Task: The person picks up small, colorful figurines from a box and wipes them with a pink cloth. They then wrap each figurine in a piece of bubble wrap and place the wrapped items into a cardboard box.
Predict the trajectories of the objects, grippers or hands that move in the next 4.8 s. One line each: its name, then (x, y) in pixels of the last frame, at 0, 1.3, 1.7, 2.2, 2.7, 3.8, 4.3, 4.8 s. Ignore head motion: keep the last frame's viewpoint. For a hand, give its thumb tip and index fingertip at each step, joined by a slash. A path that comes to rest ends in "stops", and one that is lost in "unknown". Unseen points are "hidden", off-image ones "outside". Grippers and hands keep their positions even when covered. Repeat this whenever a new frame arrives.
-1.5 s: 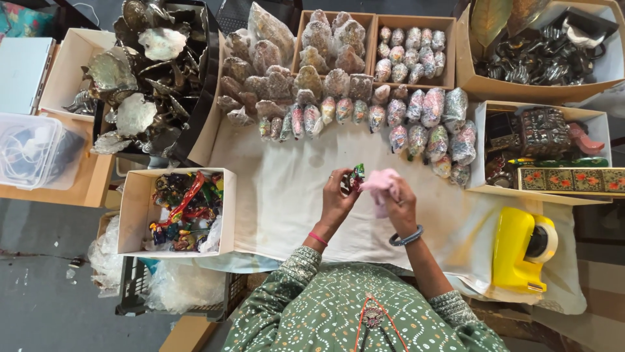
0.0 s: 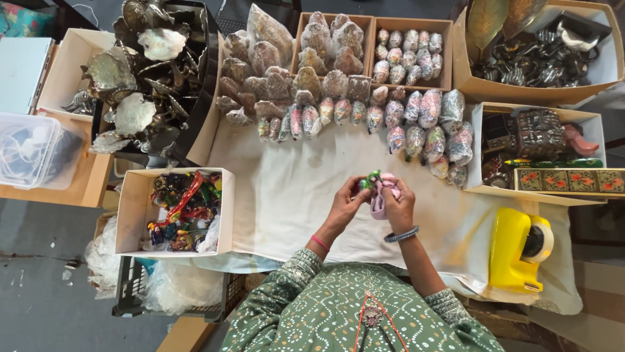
small green and red figurine: (369, 183) (370, 176) (372, 181) (363, 175) (369, 176) (359, 165) (360, 165) (355, 168)
pink cloth: (384, 195) (384, 194) (386, 195) (376, 203) (382, 194) (411, 220) stops
left hand: (366, 188)/(368, 176) (367, 187)/(367, 173) (370, 193)/(367, 177) (362, 186)/(358, 173) (363, 187)/(363, 176) (355, 171)/(357, 158) (348, 174)/(359, 154) (343, 239)/(339, 215)
right hand: (384, 187)/(383, 180) (381, 183)/(382, 180) (397, 179)/(390, 169) (380, 203)/(375, 184) (381, 193)/(381, 184) (412, 213)/(413, 205) (415, 213)/(419, 208) (418, 213)/(419, 207)

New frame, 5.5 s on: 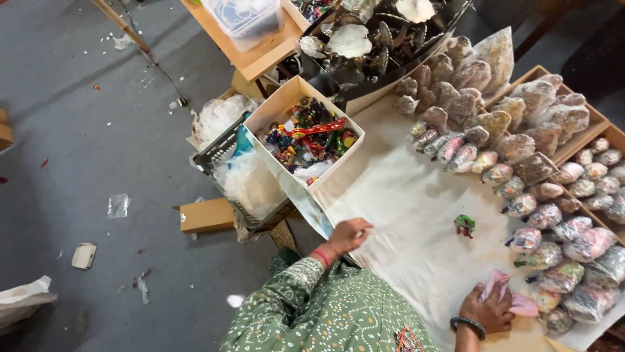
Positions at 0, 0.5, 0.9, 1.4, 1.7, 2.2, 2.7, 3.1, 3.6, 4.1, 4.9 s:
pink cloth: (506, 293) (508, 298) (500, 298) (513, 309) stops
piece of clear bubble wrap: (313, 171) (321, 173) (355, 157) (432, 221) (439, 239) (466, 267) (454, 252) (459, 246) (450, 253) (454, 230) (460, 253)
left hand: (368, 233)/(372, 228) (312, 177)/(309, 167) (339, 154)/(344, 156) (429, 205)/(432, 212) (437, 213)/(436, 221) (485, 285)/(495, 257) (480, 236)/(478, 244) (481, 239)/(479, 247) (473, 237)/(466, 243) (476, 230)/(474, 238) (479, 254)/(483, 262)
right hand: (478, 286)/(497, 285) (480, 288)/(499, 285) (468, 272)/(484, 272) (452, 236)/(457, 232) (475, 255)/(477, 254) (481, 281)/(483, 274) (495, 295)/(484, 292) (485, 273)/(491, 261) (478, 278)/(473, 282) (520, 300)/(520, 301) (507, 280)/(509, 279)

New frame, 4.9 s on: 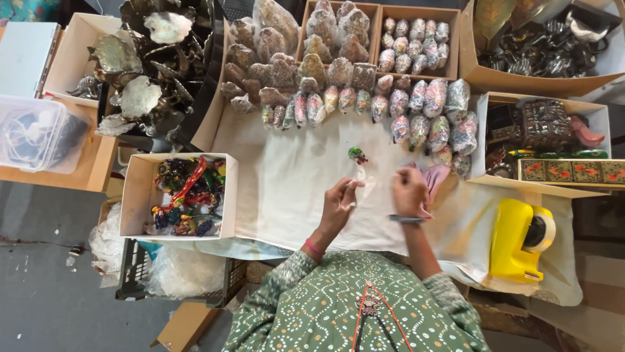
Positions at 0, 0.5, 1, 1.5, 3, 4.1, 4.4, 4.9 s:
piece of clear bubble wrap: (356, 186) (350, 184) (360, 185) (363, 185) (346, 174) (363, 163) (361, 169) (367, 158)
left hand: (355, 184)/(364, 185) (337, 174)/(353, 173) (340, 176)/(342, 183) (330, 168)/(341, 168) (339, 173)/(349, 166) (335, 165)/(344, 171) (349, 156)/(345, 154) (350, 156)/(350, 140)
right hand: (400, 173)/(400, 172) (365, 187)/(365, 179) (385, 178)/(383, 182) (394, 177)/(388, 180) (363, 220)/(367, 206) (387, 177)/(381, 166) (381, 186)/(369, 177) (383, 181)/(374, 170)

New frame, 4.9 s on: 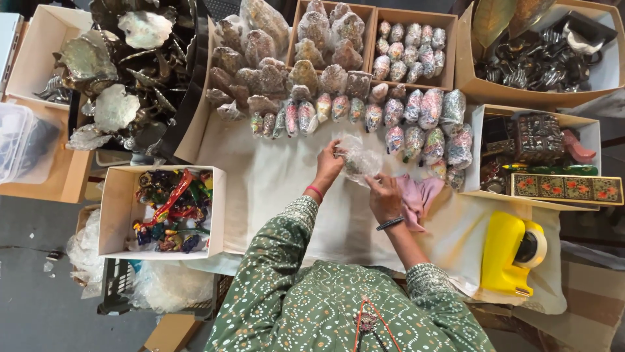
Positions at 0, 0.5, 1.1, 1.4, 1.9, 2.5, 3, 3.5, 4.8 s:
piece of clear bubble wrap: (358, 160) (352, 154) (346, 160) (349, 165) stops
left hand: (341, 157)/(341, 139) (340, 156)/(341, 141) (331, 155)/(336, 144) (341, 168)/(351, 155) (339, 171)/(348, 155) (332, 173)/(338, 152) (343, 169)/(340, 168) (333, 171)/(329, 169) (341, 176)/(341, 176)
right hand: (375, 186)/(366, 175) (362, 172)/(358, 159) (352, 172)/(348, 158) (347, 173)/(351, 159) (350, 178)/(354, 161) (349, 175)/(355, 166) stops

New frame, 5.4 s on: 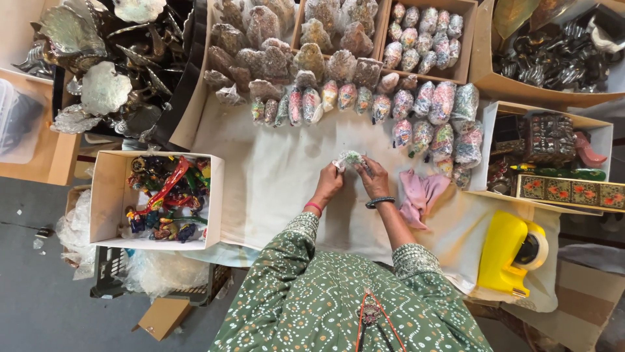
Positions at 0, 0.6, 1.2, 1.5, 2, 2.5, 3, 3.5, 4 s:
left hand: (342, 168)/(342, 168) (345, 176)/(338, 167) (336, 155)/(332, 157) (333, 140)/(334, 144) (341, 152)/(342, 148) (347, 157)/(359, 144) (351, 162)/(357, 146) (347, 165)/(351, 150) (355, 173)/(352, 171)
right hand: (355, 164)/(362, 155) (354, 165)/(361, 155) (355, 166)/(362, 156) (356, 164)/(363, 154) (356, 163)/(362, 154) (358, 162)/(361, 152) (353, 164)/(361, 152) (356, 163)/(363, 152) (367, 171)/(369, 164)

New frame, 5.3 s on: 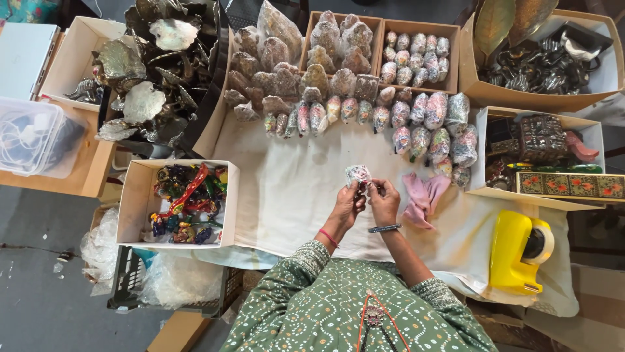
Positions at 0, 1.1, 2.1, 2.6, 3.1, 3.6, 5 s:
small green and red figurine: (357, 177) (353, 177) (360, 182) (355, 178) (367, 181) stops
piece of clear bubble wrap: (357, 176) (352, 174) (360, 180) (355, 177) (367, 180) (367, 183) (372, 184)
left hand: (355, 180)/(363, 186) (344, 175)/(356, 179) (353, 183)/(366, 184) (357, 184)/(359, 184) (369, 191)/(366, 185) (359, 186)/(361, 177) (364, 193)/(364, 181)
right hand: (369, 184)/(371, 181) (363, 210)/(362, 200) (368, 193)/(370, 187) (378, 191)/(376, 187) (376, 188)/(377, 179) (380, 185)/(376, 179) (383, 190)/(380, 183)

